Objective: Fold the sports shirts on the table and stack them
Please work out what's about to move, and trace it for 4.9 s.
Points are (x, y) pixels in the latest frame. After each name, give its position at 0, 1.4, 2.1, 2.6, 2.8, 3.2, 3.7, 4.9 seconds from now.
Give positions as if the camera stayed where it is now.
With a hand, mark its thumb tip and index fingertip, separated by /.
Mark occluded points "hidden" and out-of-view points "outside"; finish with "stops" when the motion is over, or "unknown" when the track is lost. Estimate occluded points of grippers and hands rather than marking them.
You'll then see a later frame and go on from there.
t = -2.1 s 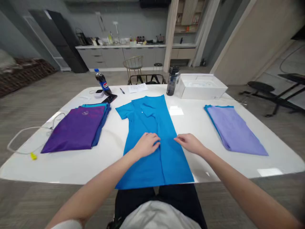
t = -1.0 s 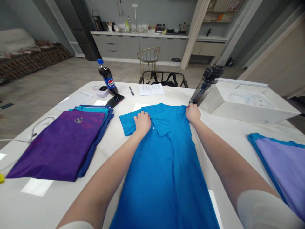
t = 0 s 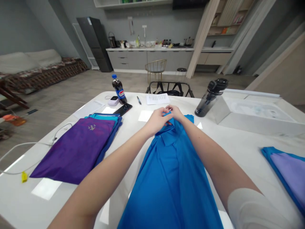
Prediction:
plain blue T-shirt: (169, 170) (177, 185) (182, 209) outside (185, 217) (189, 216) (189, 210) (179, 139)
left hand: (175, 114)/(170, 115) (174, 139)/(174, 133) (137, 223)/(126, 221) outside outside outside outside (170, 119)/(167, 117)
right hand: (166, 110)/(165, 110) (185, 140)/(184, 135) (164, 178)/(155, 170) (172, 195)/(169, 193) (185, 212)/(176, 200) (198, 224)/(189, 217) outside (191, 121)/(192, 123)

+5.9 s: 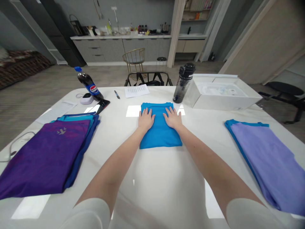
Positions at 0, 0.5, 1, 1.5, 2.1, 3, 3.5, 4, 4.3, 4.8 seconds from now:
plain blue T-shirt: (159, 125) (159, 123) (159, 126) (162, 158) (163, 176) outside (271, 164) (272, 161) stops
purple jersey with pink-striped sleeve: (45, 156) (45, 156) (45, 156) (45, 156) (45, 156) (45, 156) (45, 156) (45, 156) (45, 156) (56, 154)
left hand: (155, 115)/(152, 110) (157, 133)/(153, 124) (146, 150)/(149, 142) (136, 205)/(141, 205) (147, 145)/(141, 139) unknown
right hand: (164, 113)/(166, 108) (165, 131)/(167, 123) (179, 145)/(183, 139) (193, 209)/(201, 217) (176, 146)/(181, 145) unknown

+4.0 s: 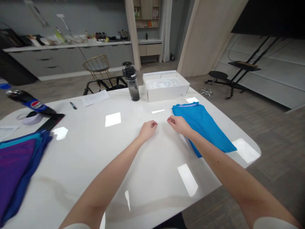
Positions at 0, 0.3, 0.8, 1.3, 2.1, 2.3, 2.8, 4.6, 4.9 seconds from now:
purple jersey with pink-striped sleeve: (12, 175) (12, 175) outside outside (114, 162) (126, 159) (128, 165) (122, 161) (123, 159)
left hand: (155, 126)/(158, 125) (105, 144)/(109, 140) outside (33, 191)/(41, 190) (105, 139)/(100, 132) (122, 127)/(119, 120) (132, 122)/(133, 122) (47, 141)/(36, 135) (86, 134)/(87, 129)
right hand: (169, 121)/(168, 122) (120, 143)/(121, 144) (36, 173)/(36, 175) (52, 151)/(58, 150) (126, 167)/(128, 166) (137, 173)/(139, 174) (132, 181)/(144, 188) (107, 127)/(110, 120) (93, 132)/(101, 129)

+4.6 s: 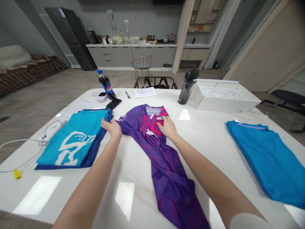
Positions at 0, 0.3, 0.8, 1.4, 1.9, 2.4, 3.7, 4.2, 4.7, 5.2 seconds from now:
purple jersey with pink-striped sleeve: (162, 159) (161, 157) (163, 157) (168, 155) (171, 148) (172, 148) (162, 172) (162, 175) (163, 166) (165, 166)
left hand: (116, 119)/(110, 112) (139, 122)/(138, 118) (141, 123)/(137, 118) (143, 120)/(140, 116) (147, 111)/(146, 107) (153, 115)/(156, 112) (113, 222)/(115, 219) outside (152, 206)/(152, 182) (148, 125)/(144, 118)
right hand: (158, 122)/(160, 117) (145, 123)/(151, 122) (199, 120)/(201, 121) (176, 122)/(178, 117) (175, 114)/(178, 110) (177, 110)/(180, 107) (217, 225)/(220, 224) (214, 217)/(222, 222) (198, 199)/(196, 181) (190, 125)/(193, 119)

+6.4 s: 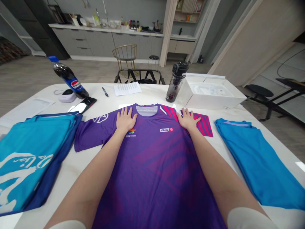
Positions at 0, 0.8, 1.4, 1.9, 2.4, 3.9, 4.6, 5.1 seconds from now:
purple jersey with pink-striped sleeve: (155, 165) (157, 163) (158, 161) (166, 159) (151, 164) (146, 176) (146, 184) (149, 213)
left hand: (137, 114)/(131, 108) (158, 110)/(159, 110) (167, 106)/(165, 105) (174, 102)/(174, 103) (149, 99)/(151, 106) (149, 133)/(147, 123) outside outside
right hand: (178, 112)/(183, 108) (199, 119)/(198, 119) (210, 116)/(208, 116) (217, 115)/(219, 119) (154, 98)/(153, 101) (173, 132)/(171, 127) (213, 224)/(204, 219) outside

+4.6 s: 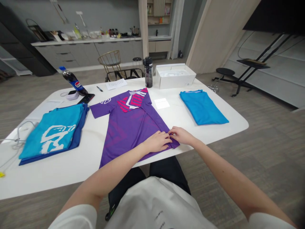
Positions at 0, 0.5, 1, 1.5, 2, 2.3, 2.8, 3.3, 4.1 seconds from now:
purple jersey with pink-striped sleeve: (133, 124) (134, 128) (134, 129) (134, 127) (133, 127) (134, 128) (135, 132) (137, 134) (136, 131)
left hand: (169, 146)/(171, 143) (171, 139)/(172, 141) (152, 154)/(155, 152) (154, 155)/(156, 154) (147, 153)/(151, 152) (147, 152)/(147, 152) (125, 104)/(125, 102) (121, 101)/(120, 102) (108, 101)/(106, 100)
right hand: (171, 136)/(168, 136) (174, 147)/(175, 138) (173, 150)/(167, 147) (172, 151)/(169, 150) (171, 151)/(168, 150) (166, 148)/(167, 149) (149, 108)/(149, 106) (143, 104)/(143, 101) (141, 101)/(142, 99)

